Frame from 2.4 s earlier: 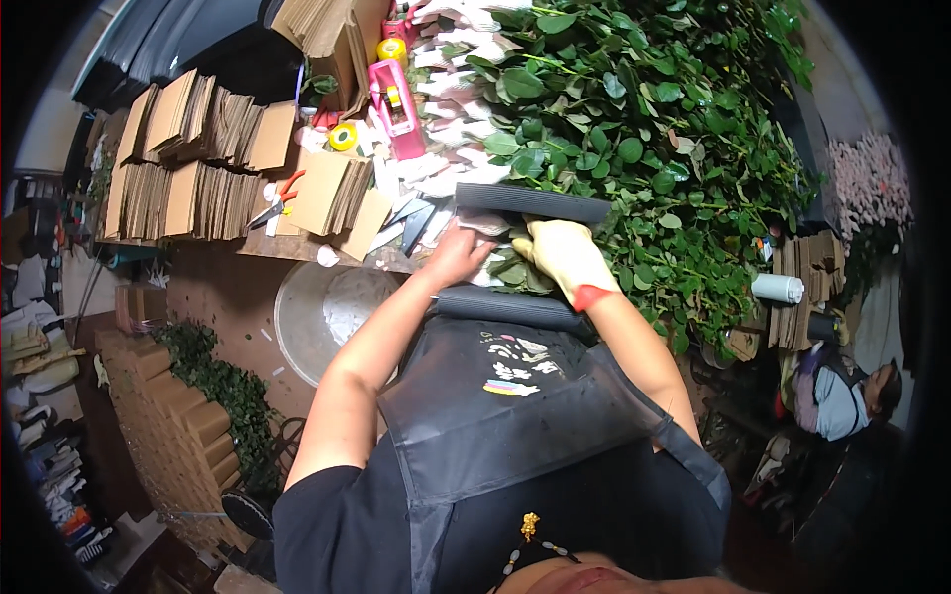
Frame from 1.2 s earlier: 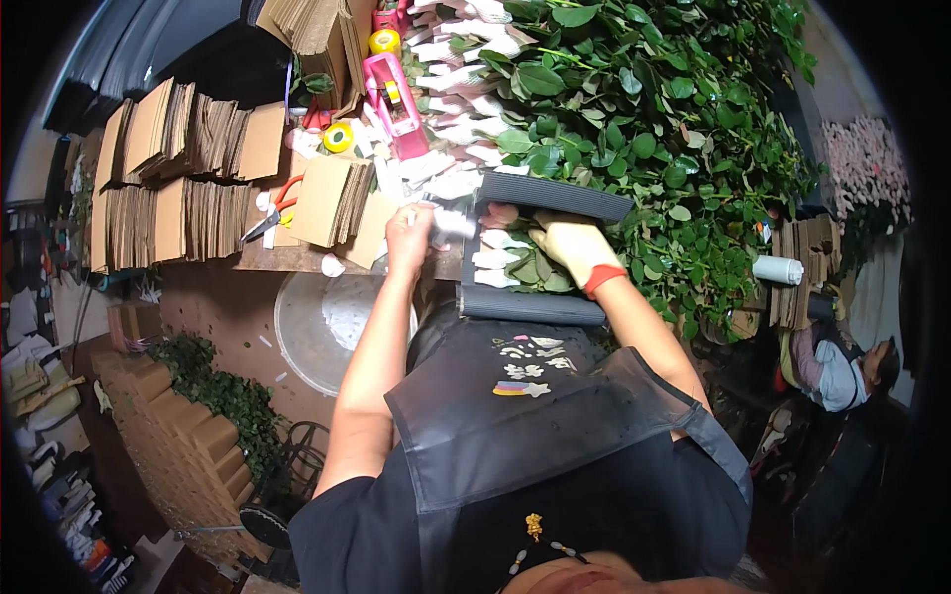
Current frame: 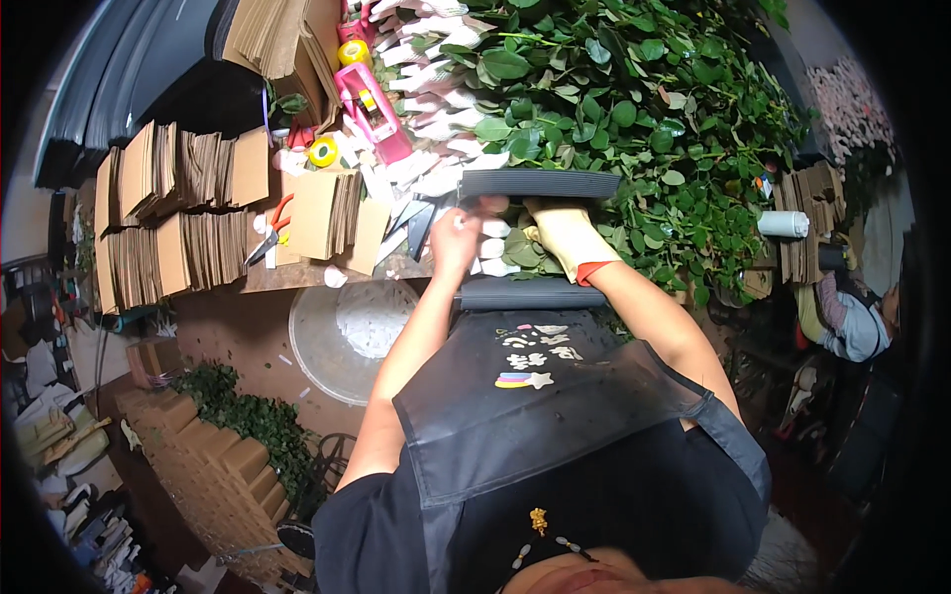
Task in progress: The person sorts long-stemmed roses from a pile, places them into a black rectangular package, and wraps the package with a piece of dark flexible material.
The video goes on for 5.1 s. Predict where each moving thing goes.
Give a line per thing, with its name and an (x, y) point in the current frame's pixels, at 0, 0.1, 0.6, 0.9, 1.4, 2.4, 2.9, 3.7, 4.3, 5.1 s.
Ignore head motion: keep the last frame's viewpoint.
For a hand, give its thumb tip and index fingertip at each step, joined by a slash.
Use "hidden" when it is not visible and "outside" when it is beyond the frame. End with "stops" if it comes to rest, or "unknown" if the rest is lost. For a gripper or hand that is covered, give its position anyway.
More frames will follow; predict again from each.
white foam bud sleeve: (495, 229) (450, 216) hidden hidden hidden hidden hidden hidden hidden hidden
white foam bud sleeve: (492, 248) (492, 248) (491, 243) (437, 249) hidden hidden hidden hidden hidden hidden
white foam bud sleeve: (498, 267) (498, 267) (498, 267) (498, 267) (435, 257) hidden hidden hidden hidden hidden
left hand: (471, 219)/(463, 221) (440, 213)/(438, 221) (473, 245)/(470, 254) (451, 252)/(439, 253) (420, 268)/(416, 274) (500, 271)/(486, 236) (502, 275)/(474, 219) (501, 244)/(488, 227) (498, 243)/(465, 205) (496, 231)/(481, 217)
right hand: (529, 220)/(530, 207) (531, 231)/(534, 207) (527, 247)/(529, 206) (531, 263)/(533, 212) (538, 265)/(536, 211) (520, 265)/(529, 266) (519, 254)/(522, 251) (524, 235)/(528, 229) (523, 225)/(524, 211) (528, 217)/(516, 204)

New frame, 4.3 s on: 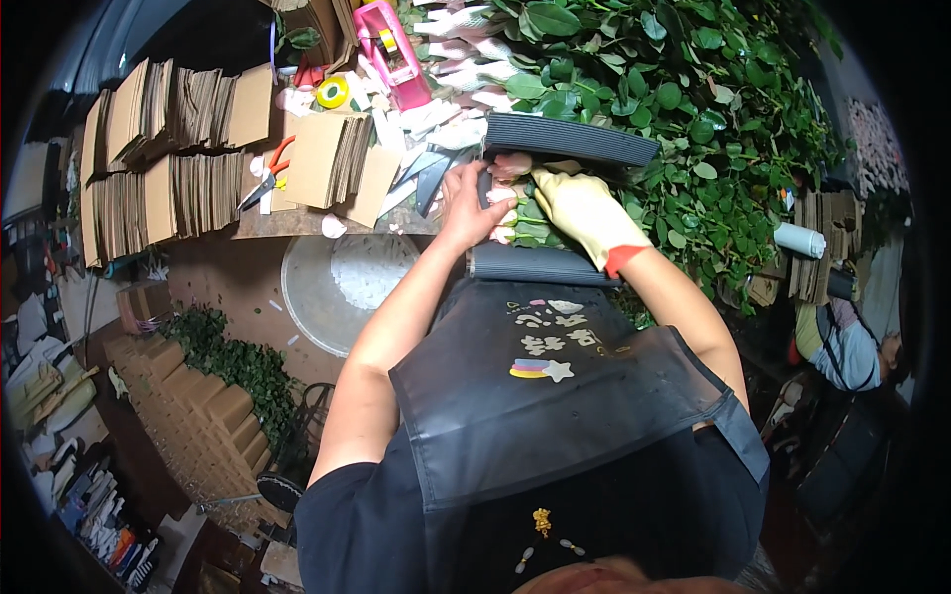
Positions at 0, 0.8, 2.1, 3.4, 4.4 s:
dark flexible sheet: hidden hidden outside hidden (896, 221)
dark flexible sheet: hidden hidden hidden (195, 87) (203, 11)
left hand: (511, 207)/(479, 162) (509, 194)/(495, 177) outside unknown
right hand: (541, 192)/(544, 177) (548, 184)/(535, 168) (598, 206)/(594, 163) (877, 294)/(887, 281) (854, 313)/(858, 275)

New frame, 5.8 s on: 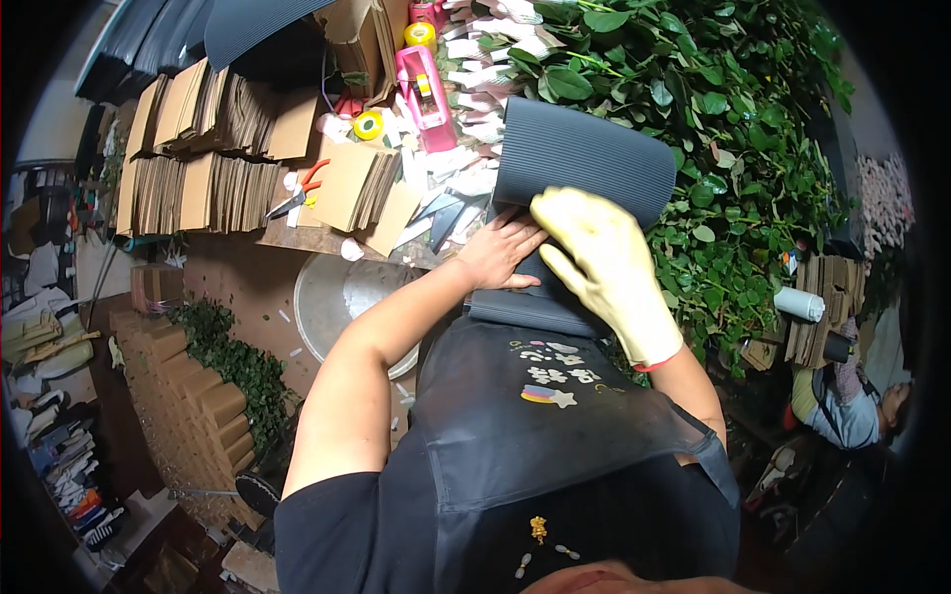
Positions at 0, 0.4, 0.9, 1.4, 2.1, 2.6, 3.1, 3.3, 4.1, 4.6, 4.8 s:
black corrugated wrapper: (582, 166) (565, 144) (593, 154) stops
dark flexible sheet: (547, 275) (561, 268) (553, 245) (588, 251) (602, 273) (613, 291) (609, 286) (608, 283) (623, 274) stops
small brown cardboard piece: (342, 186) (342, 186) (341, 203) (525, 255) (524, 259) (528, 251) (524, 246) (522, 246) (534, 241) stops
long-stemmed rose: hidden hidden hidden hidden hidden hidden (722, 163) (701, 48) (615, 300) (624, 296) (601, 291)
left hand: (538, 284)/(544, 227) (541, 283)/(546, 229) (547, 277)/(555, 234) (534, 265)/(551, 235) (510, 267)/(517, 256) (509, 262)/(514, 256) (507, 260)/(511, 255) (503, 258)/(511, 253) (510, 246)/(519, 238) (507, 284)/(514, 260) (500, 286)/(502, 263)
right hand: (549, 251)/(546, 215) (525, 203)/(527, 176) (364, 192)/(346, 176) (531, 260)/(530, 261) (533, 252)/(547, 274) (690, 223)/(692, 218) (777, 232)/(781, 209) (785, 183)/(782, 156) (690, 324)/(688, 322) (709, 324)/(708, 312) (713, 155)/(721, 129)

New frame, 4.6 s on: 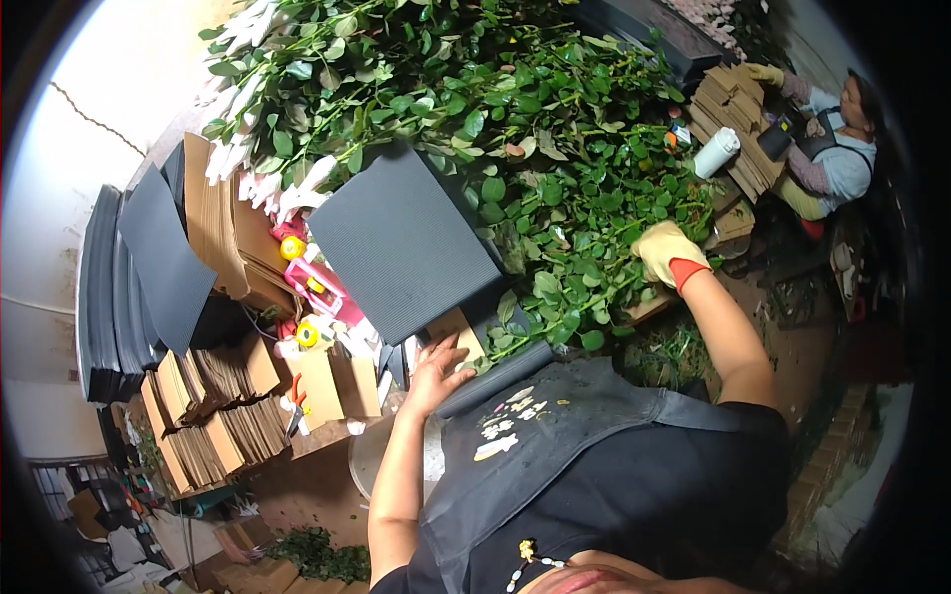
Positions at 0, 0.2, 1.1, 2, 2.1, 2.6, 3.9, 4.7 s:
long-stemmed rose: hidden hidden (433, 118) (534, 287) (554, 296) (546, 312) hidden hidden
long-stemmed rose: hidden hidden hidden hidden hidden (476, 133) (533, 311) hidden
long-stemmed rose: hidden hidden hidden (436, 110) (436, 110) (436, 110) (446, 110) (542, 295)
left hand: (473, 375)/(466, 354) (470, 380)/(460, 363) (465, 372)/(471, 359) (474, 374)/(448, 332) (472, 373)/(441, 330) (463, 363)/(456, 348) (467, 362)/(450, 339) (455, 348)/(440, 333)
right hand: (647, 258)/(640, 251) (506, 157)/(492, 133) (474, 106)/(475, 112) (589, 248)/(574, 248) (602, 274)/(591, 270) (494, 143)/(493, 133) (504, 120)/(489, 111) (567, 258)/(559, 250)

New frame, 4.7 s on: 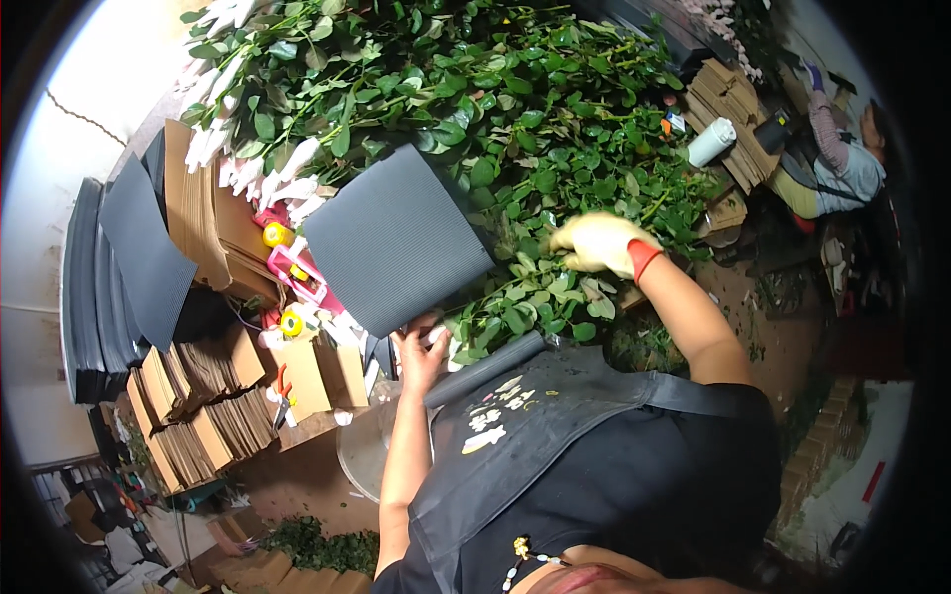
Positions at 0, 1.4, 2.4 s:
long-stemmed rose: hidden (444, 68) (547, 270)
left hand: (444, 335)/(429, 319) (450, 328)/(436, 311) (459, 323)/(452, 312)
right hand: (561, 244)/(553, 236) (588, 37)/(572, 20) (465, 340)/(452, 311)

